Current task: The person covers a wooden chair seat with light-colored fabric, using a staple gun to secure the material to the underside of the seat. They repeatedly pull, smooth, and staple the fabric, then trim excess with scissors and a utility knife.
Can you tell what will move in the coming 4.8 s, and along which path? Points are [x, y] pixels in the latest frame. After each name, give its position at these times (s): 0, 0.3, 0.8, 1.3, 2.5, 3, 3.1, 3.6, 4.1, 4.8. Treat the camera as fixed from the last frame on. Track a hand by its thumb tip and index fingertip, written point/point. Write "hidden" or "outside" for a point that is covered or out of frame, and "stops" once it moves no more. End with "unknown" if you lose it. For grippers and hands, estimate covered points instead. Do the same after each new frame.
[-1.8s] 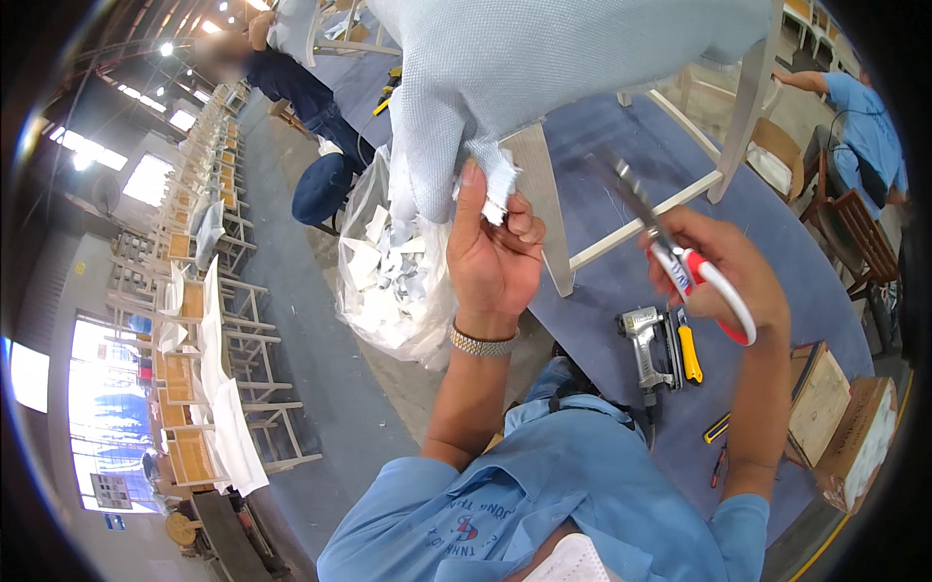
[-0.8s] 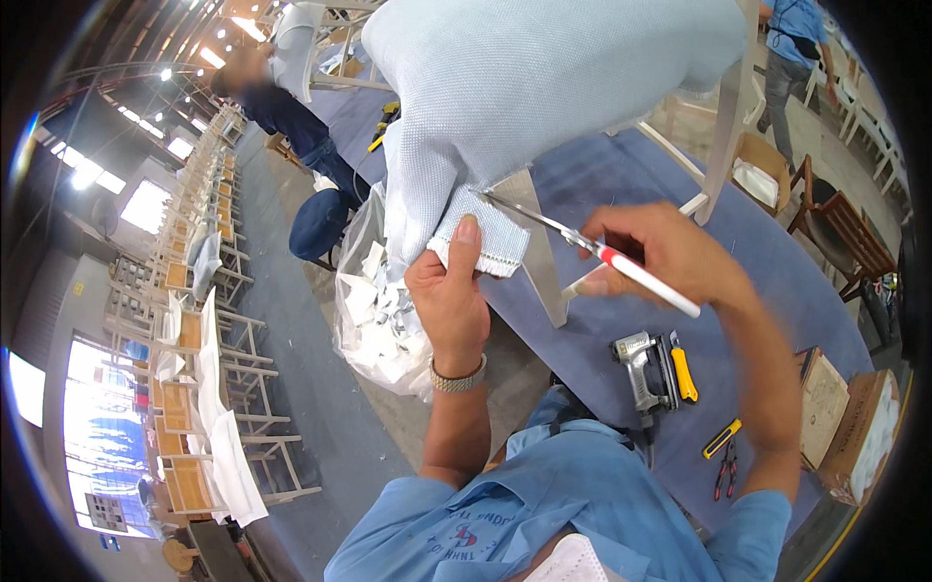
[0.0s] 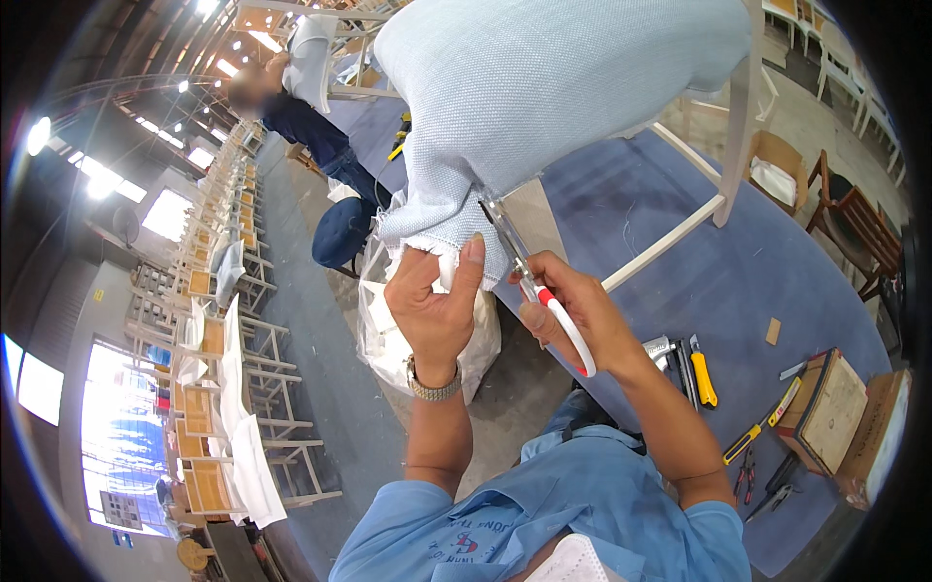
red and white scissors: [536, 288] [531, 285] [532, 286] [539, 282] [536, 252] [669, 243] [705, 231] [784, 248] [803, 309] [720, 342]
light blue seat fabric: [532, 87] [533, 88] [539, 82] [541, 79] [536, 73] [552, 71] [552, 67] [595, 75] [601, 73] [650, 86]
small light blue fabric scrap: [473, 250] [475, 254] [472, 262] [473, 266] [473, 281] [526, 283] [533, 285] [537, 279] [534, 283] [566, 327]
left hand: [473, 246]/[465, 243] [478, 253]/[468, 264] [474, 266]/[468, 265] [475, 271]/[468, 264] [484, 285]/[480, 272] [509, 288]/[539, 270] [520, 296]/[552, 280] [528, 320]/[543, 312] [523, 341]/[536, 331] [540, 393]/[559, 393]
right hand: [512, 311]/[521, 283] [506, 310]/[518, 282] [514, 319]/[524, 282] [524, 313]/[531, 279] [505, 286]/[520, 253] [593, 298]/[611, 219] [615, 299]/[622, 197] [533, 287]/[543, 147] [512, 265]/[524, 186] [469, 302]/[503, 231]

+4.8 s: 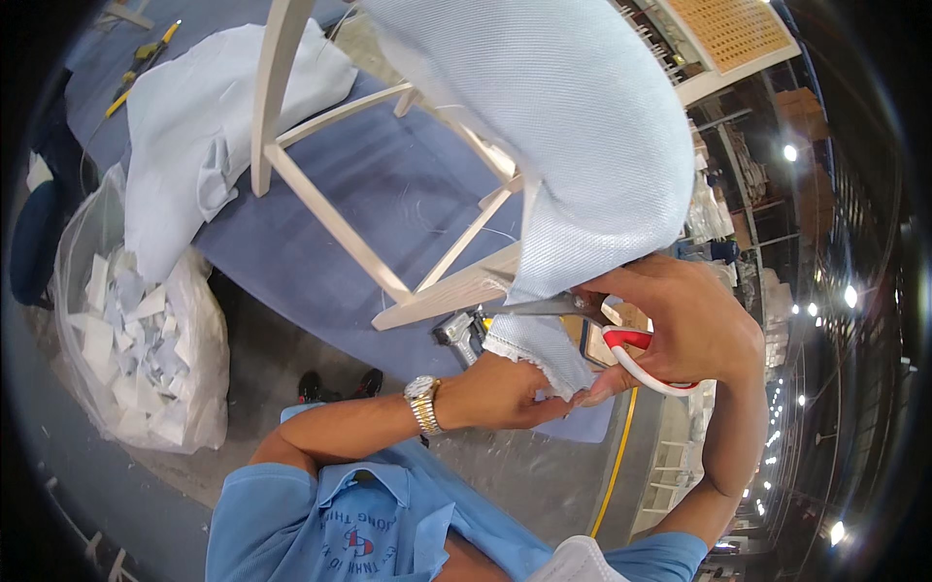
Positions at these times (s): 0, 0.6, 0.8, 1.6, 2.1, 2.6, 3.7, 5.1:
red and white scissors: [600, 320] [492, 399] [437, 404] [524, 365] [571, 367] stops
silver pneumatic staple gun: [462, 335] [462, 335] [462, 335] [462, 335] [463, 332] [497, 324] [567, 357] [567, 357]
light blue seat fabric: [568, 124] [539, 59] [539, 59] [539, 59] [539, 59] [506, 65] [592, 94] [584, 93]
small light blue fabric scrap: [539, 346] [242, 377] [143, 365] hidden hidden hidden hidden hidden
left hand: [565, 406]/[552, 398] [247, 382]/[246, 392] [158, 357]/[157, 372] [300, 313]/[295, 307] [404, 238]/[403, 213] [478, 264]/[478, 254] [591, 311]/[586, 323] [652, 291]/[690, 268]
right hand: [593, 366]/[599, 292] [490, 414]/[486, 389] [439, 409]/[440, 388] [516, 368]/[528, 356] [451, 349]/[460, 331] [490, 338]/[504, 326] [652, 280]/[695, 257] [652, 274]/[707, 253]

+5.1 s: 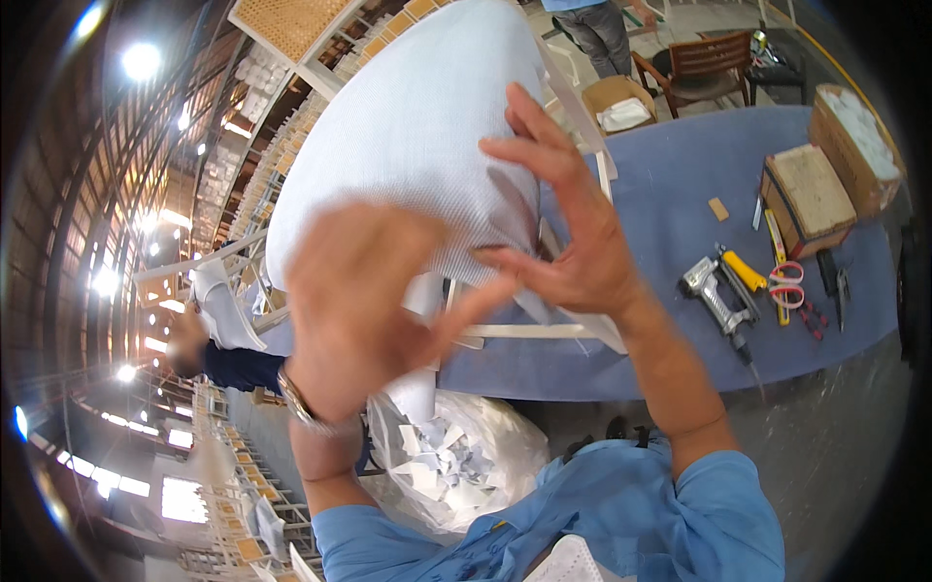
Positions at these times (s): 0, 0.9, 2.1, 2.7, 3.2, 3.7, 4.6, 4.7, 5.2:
light blue seat fabric: [408, 153] [486, 172] [491, 162] [486, 170] [497, 163] [492, 171] [438, 156] [440, 157] [469, 131]
left hand: [477, 288]/[451, 234] [542, 177]/[559, 93] [544, 178]/[574, 81] [555, 176]/[557, 74] [558, 174]/[562, 74] [564, 179]/[555, 74] [519, 230]/[536, 196] [532, 204]/[559, 158] [587, 208]/[599, 154]
right hand: [488, 257]/[485, 152] [547, 250]/[568, 255] [563, 242]/[573, 244] [562, 237]/[563, 237] [557, 243]/[577, 250] [570, 240]/[580, 253] [573, 232]/[584, 242] [573, 231]/[584, 244] [595, 222]/[602, 231]

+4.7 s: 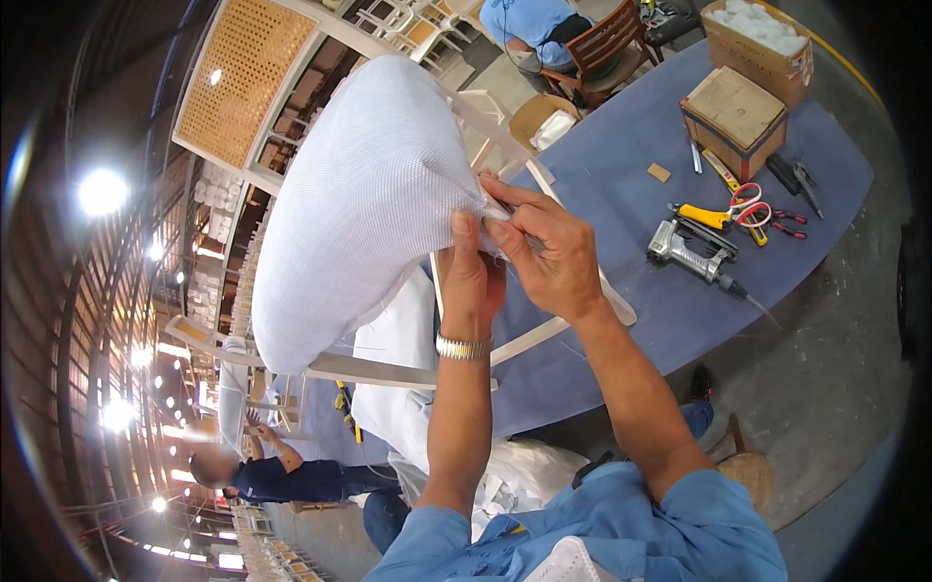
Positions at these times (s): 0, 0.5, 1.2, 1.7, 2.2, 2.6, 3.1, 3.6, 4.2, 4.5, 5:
silver pneumatic staple gun: [690, 252] [690, 252] [690, 252] [690, 252] [676, 243] [677, 198] [579, 234] [566, 244] [586, 265] [629, 274] [639, 268]
light blue seat fabric: [364, 204] [375, 175] [338, 186] [393, 152] [383, 185] [376, 234] [376, 211] [400, 208] [444, 197] [468, 202] [387, 207]
left hand: [449, 216]/[472, 172] [494, 198]/[502, 153] [496, 213]/[490, 194] [473, 212]/[483, 170] [500, 185]/[508, 155] [522, 177]/[517, 155] [545, 176]/[537, 155] [572, 189]/[572, 171] [572, 208]/[565, 184] [581, 218]/[560, 187] [568, 201]/[547, 163]
right hand: [491, 224]/[511, 235] [509, 209]/[523, 216] [399, 190]/[403, 101] [545, 185]/[543, 133] [681, 260]/[676, 234] [671, 241]/[671, 213] [607, 269]/[595, 212] [598, 282]/[589, 229] [588, 296]/[582, 262] [614, 300]/[609, 284] [665, 297]/[671, 270]

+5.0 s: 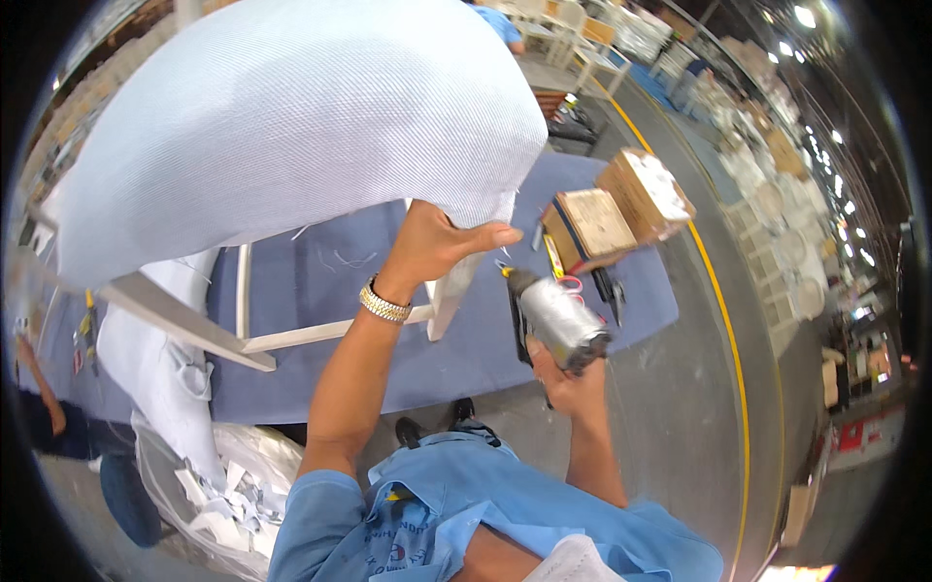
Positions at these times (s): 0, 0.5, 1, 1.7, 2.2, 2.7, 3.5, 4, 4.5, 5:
silver pneumatic staple gun: [553, 320] [495, 329] [500, 344] [500, 344] [490, 324] [529, 293] [496, 294] [510, 288] [495, 291] [500, 293]
light blue seat fabric: [313, 124] [283, 101] [274, 110] [321, 109] [322, 110] [304, 120] [322, 121] [305, 107] [314, 110] [325, 108]
left hand: [512, 238]/[497, 193] [454, 206]/[446, 180] [494, 201]/[483, 179] [475, 204]/[461, 171] [470, 201]/[456, 168] [471, 203]/[460, 178] [441, 205]/[447, 202] [442, 195]/[446, 201] [437, 201]/[437, 197] [442, 208]/[442, 203]
right hand: [531, 344]/[540, 325] [485, 346]/[493, 323] outside [527, 243]/[538, 226] [486, 339]/[498, 315] [477, 317]/[501, 287] [445, 325]/[485, 269] [458, 311]/[489, 273] [462, 302]/[486, 276] [465, 298]/[484, 270]

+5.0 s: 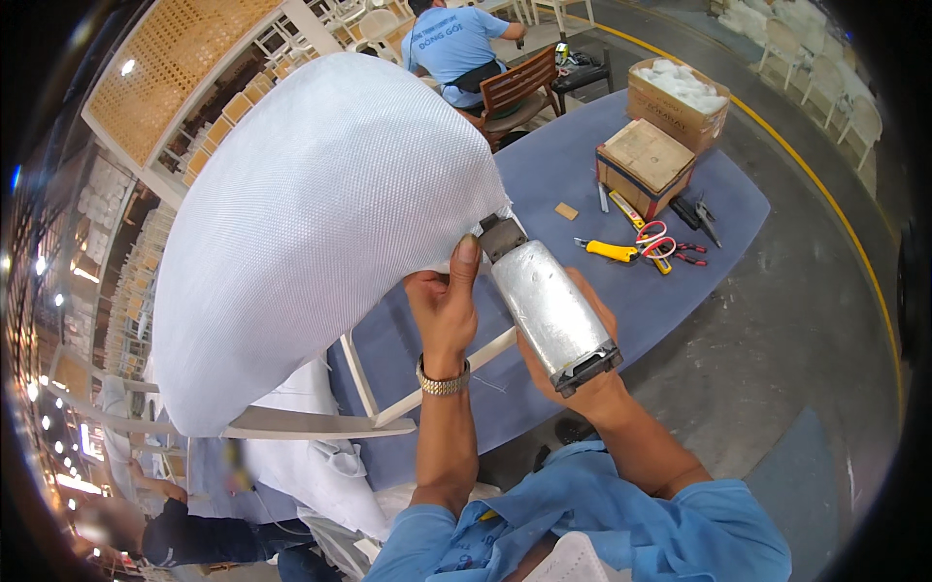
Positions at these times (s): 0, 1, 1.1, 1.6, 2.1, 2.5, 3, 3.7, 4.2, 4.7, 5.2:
silver pneumatic staple gun: [545, 306] [622, 329] [620, 314] [607, 299] [613, 306] stops
light blue seat fabric: [320, 218] [318, 218] [316, 221] [357, 187] [363, 192] [333, 223] [313, 234] [335, 231] [325, 231] [358, 222] [366, 227]
small brown cardboard piece: [566, 211] [566, 211] [566, 211] [566, 211] [564, 211] [530, 160] [509, 162] [510, 164] [509, 167] [536, 128] [595, 266]
left hand: [467, 244]/[470, 236] [435, 262]/[432, 236] [419, 280]/[417, 244] [422, 268]/[405, 249] [500, 244]/[455, 233] [500, 221]/[467, 213] [502, 206]/[449, 194] [507, 208]/[449, 195] [505, 206]/[457, 194] [502, 211]/[457, 205] [436, 268]/[418, 237]
right hand: [523, 318]/[527, 286] [632, 342]/[619, 313] [623, 330]/[609, 305] [628, 316]/[618, 308] [563, 220]/[570, 205] [532, 164]/[533, 163] [516, 171]/[508, 155] [515, 175]/[522, 159] [511, 176]/[525, 155] [537, 140]/[536, 135] [603, 275]/[600, 275]

